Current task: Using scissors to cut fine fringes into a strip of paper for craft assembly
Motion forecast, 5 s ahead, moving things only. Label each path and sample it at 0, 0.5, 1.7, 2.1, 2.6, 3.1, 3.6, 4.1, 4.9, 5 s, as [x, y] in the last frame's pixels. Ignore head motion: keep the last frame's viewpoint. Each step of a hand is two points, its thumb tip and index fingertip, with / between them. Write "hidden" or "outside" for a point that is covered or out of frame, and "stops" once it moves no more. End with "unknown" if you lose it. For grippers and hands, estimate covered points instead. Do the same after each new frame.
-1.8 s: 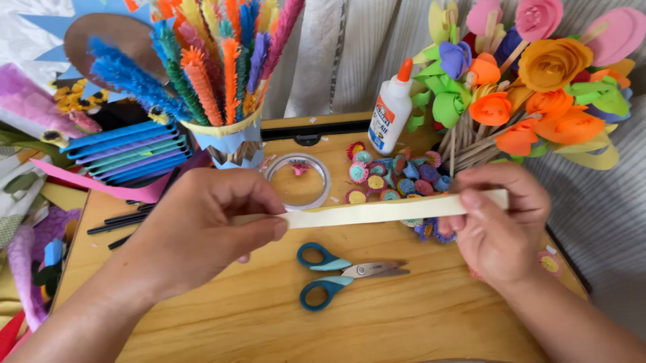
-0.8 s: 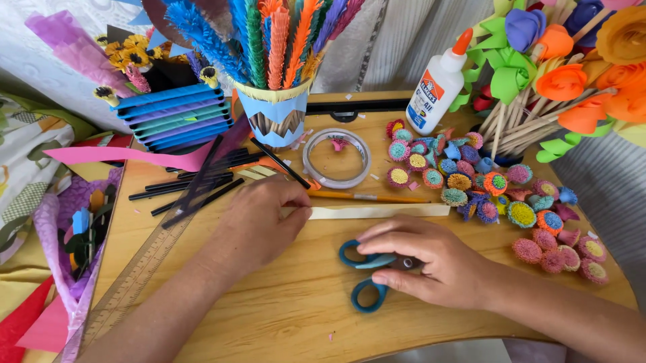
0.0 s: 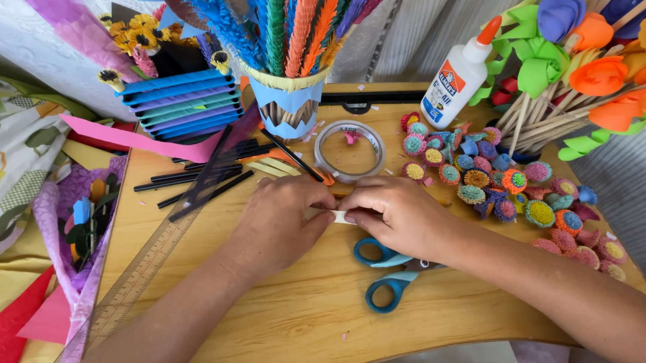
pale yellow paper strip: [339, 217] [342, 217] [345, 224] [351, 227] stops
right hand: [345, 214]/[345, 216] [349, 216]/[347, 216] [357, 224]/[349, 221] [363, 228]/[352, 223] [362, 229]/[352, 223] [368, 227]/[356, 222] [369, 227]/[358, 222] [386, 232]/[377, 229] [397, 231]/[380, 229] [400, 232]/[385, 229]

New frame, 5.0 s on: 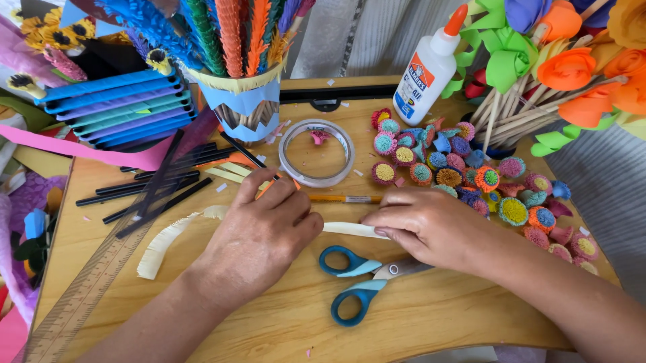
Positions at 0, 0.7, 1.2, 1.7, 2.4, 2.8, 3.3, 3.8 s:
pale yellow paper strip: [331, 227] [333, 227] [332, 227] [339, 231] [391, 195] [450, 191] [480, 208] [495, 166]
left hand: [305, 208]/[302, 224] [304, 210]/[301, 226] [303, 209]/[301, 225] [310, 210]/[310, 230] [351, 215]/[338, 238] [385, 223]/[392, 182] [389, 209]/[387, 210] [325, 168]/[331, 170]
right hand: [381, 228]/[365, 226] [390, 230]/[368, 229] [402, 237]/[370, 228] [362, 239]/[369, 236] [572, 206]/[551, 100] [436, 188]/[421, 180] [413, 208]/[405, 201] [440, 161]/[434, 155]

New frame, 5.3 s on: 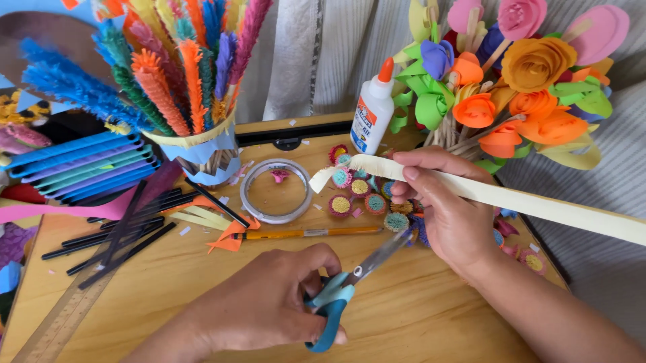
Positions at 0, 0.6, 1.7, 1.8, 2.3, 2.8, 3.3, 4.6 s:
pale yellow paper strip: [485, 193] [475, 206] [455, 219] stops
teal-handled scissors: [348, 281] [352, 246] [351, 243] [351, 243] [351, 244] stops
left hand: [344, 340]/[337, 293] [355, 283]/[338, 264] [358, 281]/[339, 266] [357, 281]/[340, 266] [354, 281]/[341, 264] [350, 283]/[336, 271] [357, 283]/[336, 271] [351, 290]/[338, 272]
right hand: [409, 169]/[399, 160] [402, 183]/[403, 173] [381, 205]/[389, 193] stops

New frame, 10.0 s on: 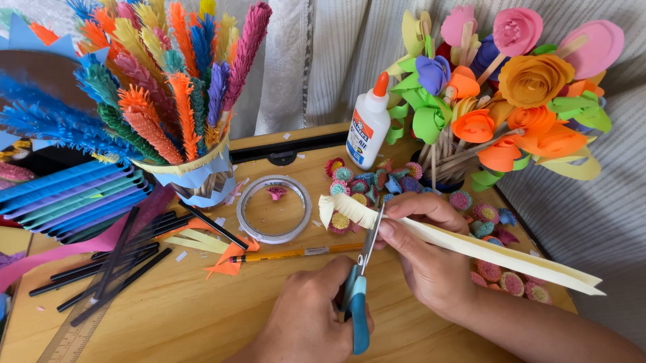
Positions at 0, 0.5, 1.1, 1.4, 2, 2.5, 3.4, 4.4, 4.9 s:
pale yellow paper strip: [448, 240] [447, 239] [445, 238] [445, 237] [437, 232] [437, 236] [441, 239] [435, 234] [436, 233]
left hand: [361, 318]/[350, 303] [363, 314]/[345, 297] [359, 315]/[344, 297] [360, 315]/[351, 300] [368, 315]/[351, 298] [368, 316]/[352, 296] [361, 313]/[351, 288] [371, 314]/[349, 298] [366, 311]/[349, 295]

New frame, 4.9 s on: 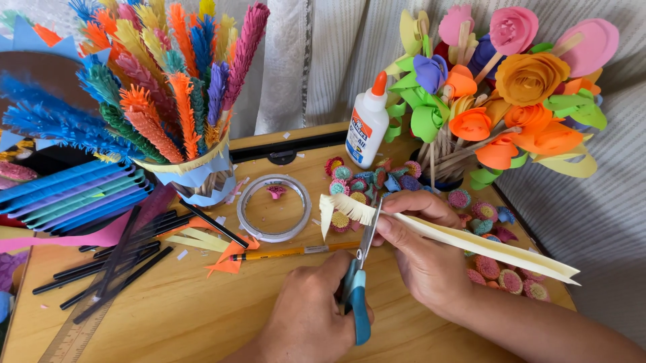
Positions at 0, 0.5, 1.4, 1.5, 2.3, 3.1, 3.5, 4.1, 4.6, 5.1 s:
pale yellow paper strip: [434, 231] [433, 231] [426, 227] [424, 226] [424, 223] [421, 226] stops
left hand: [365, 309]/[348, 293] [361, 306]/[348, 290] [339, 308]/[336, 276] [340, 308]/[337, 276] [352, 307]/[342, 287] [368, 312]/[352, 294] [366, 313]/[350, 297] [362, 306]/[348, 286] [367, 310]/[346, 288] [363, 313]/[349, 295]

